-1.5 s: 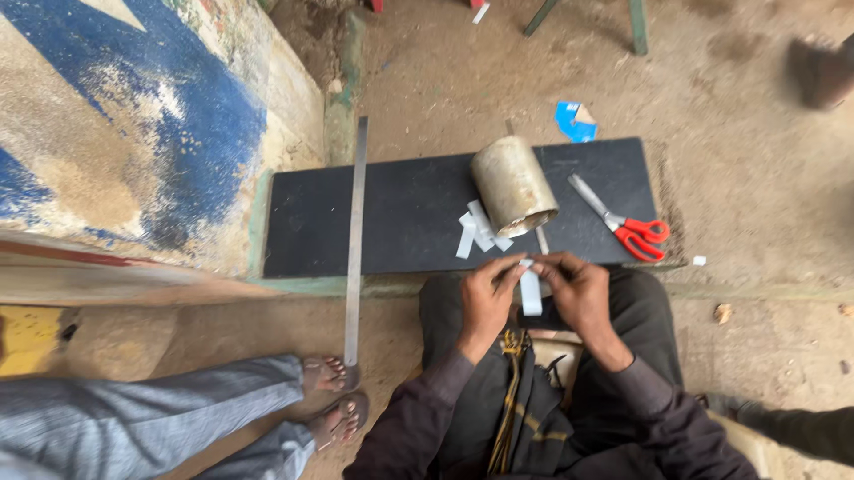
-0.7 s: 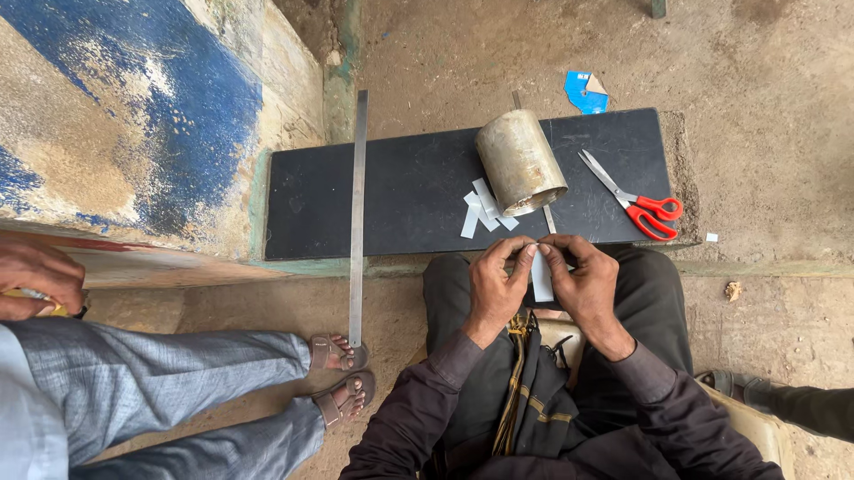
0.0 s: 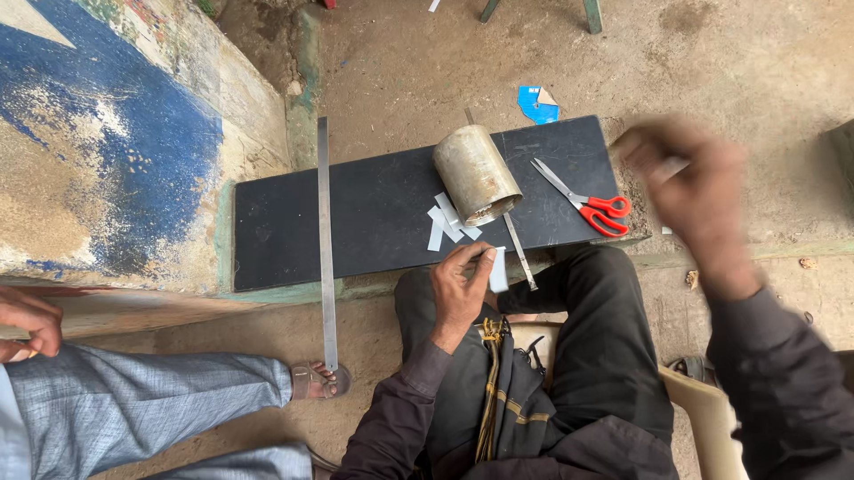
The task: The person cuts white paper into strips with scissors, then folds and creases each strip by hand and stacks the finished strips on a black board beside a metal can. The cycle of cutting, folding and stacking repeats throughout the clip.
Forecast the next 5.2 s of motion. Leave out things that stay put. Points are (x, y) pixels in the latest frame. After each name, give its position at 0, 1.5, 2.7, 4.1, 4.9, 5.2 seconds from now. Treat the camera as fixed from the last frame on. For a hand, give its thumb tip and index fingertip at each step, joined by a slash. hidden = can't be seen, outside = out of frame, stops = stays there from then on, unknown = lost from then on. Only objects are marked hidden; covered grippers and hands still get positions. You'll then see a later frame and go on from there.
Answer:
red-handled scissors: (582, 203) (620, 130) (632, 228) (630, 215) (631, 215) (633, 204)
white paper strip: (498, 269) hidden (533, 226) (535, 222) stops
left hand: (494, 252)/(495, 247) (548, 234)/(550, 227) (575, 271)/(551, 227) (575, 261)/(547, 219) (577, 258)/(548, 216) (580, 250)/(550, 209)
right hand: (637, 147)/(627, 140) (634, 75)/(618, 75) (582, 235)/(566, 225) (589, 229)/(572, 220) (591, 233)/(568, 224) (583, 214)/(570, 208)

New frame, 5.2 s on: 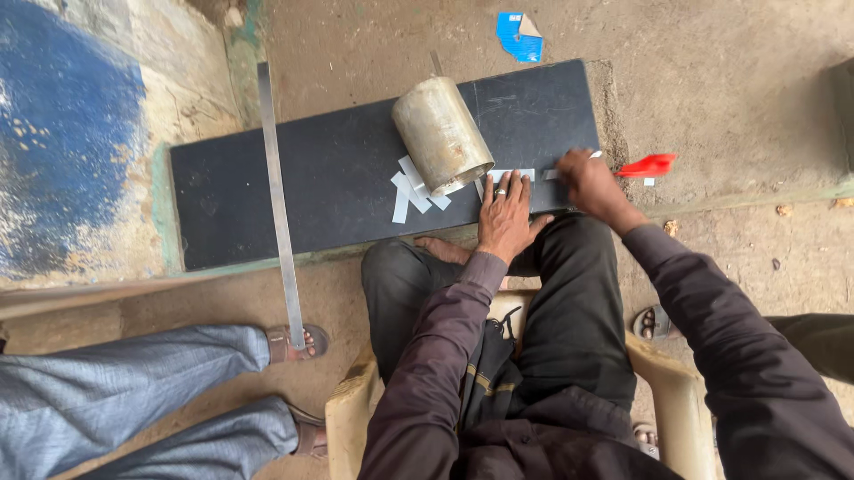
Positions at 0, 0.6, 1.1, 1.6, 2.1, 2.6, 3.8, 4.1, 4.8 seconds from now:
red-handled scissors: (614, 169) (556, 138) stops
white paper strip: (512, 175) (527, 198) (540, 219) (512, 240) (477, 185) (485, 173) (508, 220) hidden hidden
left hand: (557, 210)/(526, 166) (550, 227)/(556, 219) (546, 267)/(535, 229) (507, 227)/(506, 217) (473, 181)/(470, 177) (475, 167)/(472, 163) (503, 216)/(499, 214) (512, 204)/(509, 201) (524, 182)/(521, 171)
right hand: (561, 173)/(548, 166) (529, 136)/(538, 127) (554, 204)/(548, 181) (524, 220)/(524, 213) (765, 108)/outside (661, 99)/(611, 32) (518, 217)/(516, 211) (675, 12)/outside unknown

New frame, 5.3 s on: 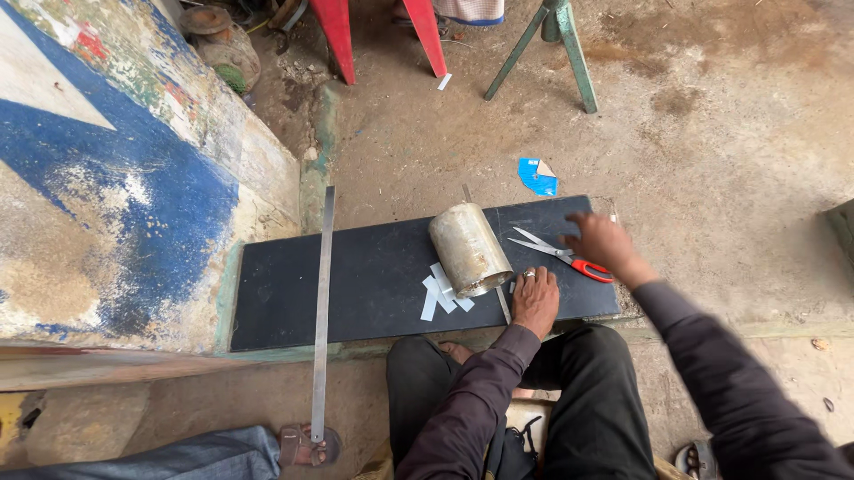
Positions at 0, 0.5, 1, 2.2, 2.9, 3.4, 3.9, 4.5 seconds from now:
red-handled scissors: (563, 255) (563, 255) (565, 248) (741, 89) (740, 93) (652, 258) (627, 305) (627, 311)
left hand: (553, 284)/(550, 276) (576, 323)/(554, 287) (574, 330)/(557, 282) (568, 336)/(556, 279) (566, 339)/(557, 282) (566, 344)/(556, 286) (561, 351)/(550, 294) (562, 353)/(551, 299)
right hand: (551, 237)/(559, 214) (563, 118)/(608, 55) (541, 241)/(546, 217) (746, 5)/(741, 18) (742, 32)/(738, 28) (591, 222)/(595, 218) (577, 298)/(565, 289) (580, 311)/(569, 297)

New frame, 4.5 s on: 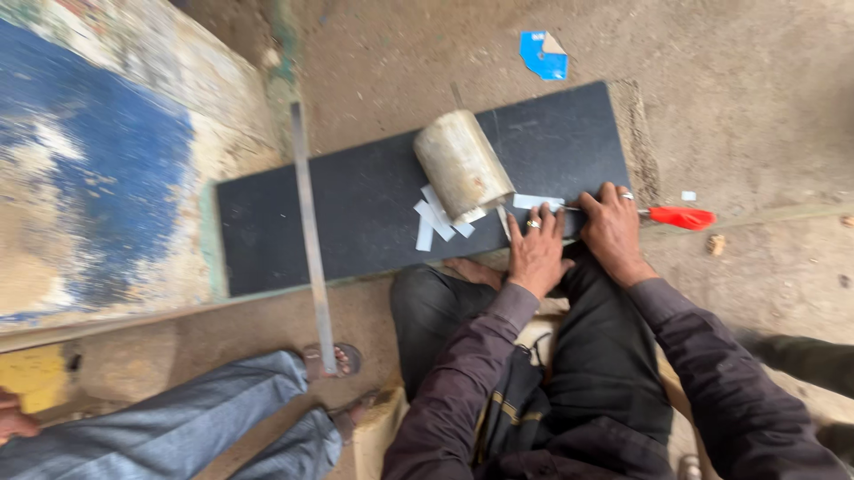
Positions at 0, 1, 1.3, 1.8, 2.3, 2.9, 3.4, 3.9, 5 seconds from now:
red-handled scissors: (643, 213) (641, 204) (642, 205) (643, 204) (645, 209) (624, 196) (577, 180) stops
white paper strip: (538, 203) (540, 192) (541, 185) (541, 189) (543, 192) (552, 209) (558, 235) (547, 238) (495, 224)
left hand: (570, 261)/(559, 206) (573, 250)/(560, 193) (576, 242)/(562, 185) (566, 234)/(554, 191) (566, 239)/(555, 192) (571, 224)/(570, 211) (547, 219)/(547, 212) (547, 247)/(546, 228) (496, 231)/(494, 219)
right hand: (591, 217)/(579, 203) (584, 200)/(578, 183) (583, 188)/(578, 181) (590, 199)/(578, 189) (599, 206)/(580, 192) (577, 161)/(583, 139) (569, 182)/(566, 175) (555, 255)/(558, 244) (506, 231)/(505, 221)

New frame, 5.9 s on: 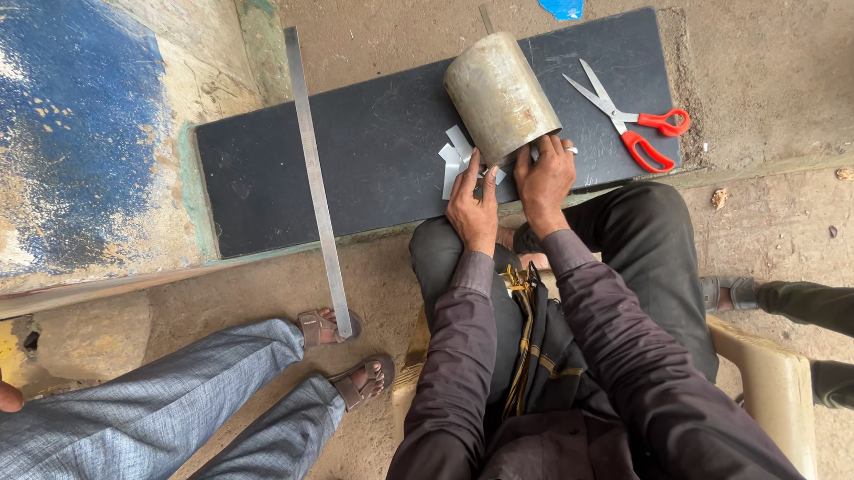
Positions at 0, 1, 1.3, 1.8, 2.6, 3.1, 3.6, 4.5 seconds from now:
white paper strip: (534, 153) (534, 154) hidden hidden hidden hidden (507, 164) (507, 171)
left hand: (497, 167)/(477, 149) (497, 164)/(483, 149) (505, 167)/(492, 151) (501, 168)/(488, 152) (500, 169)/(485, 153) (500, 169)/(485, 154) (428, 31)/(420, 19) (492, 48)/(475, 53)
right hand: (524, 143)/(533, 138) (525, 156)/(540, 142) (530, 142)/(536, 141) (527, 140)/(533, 134) (528, 143)/(537, 139) (530, 138)/(535, 138) (526, 172)/(519, 149) (517, 186)/(514, 161)

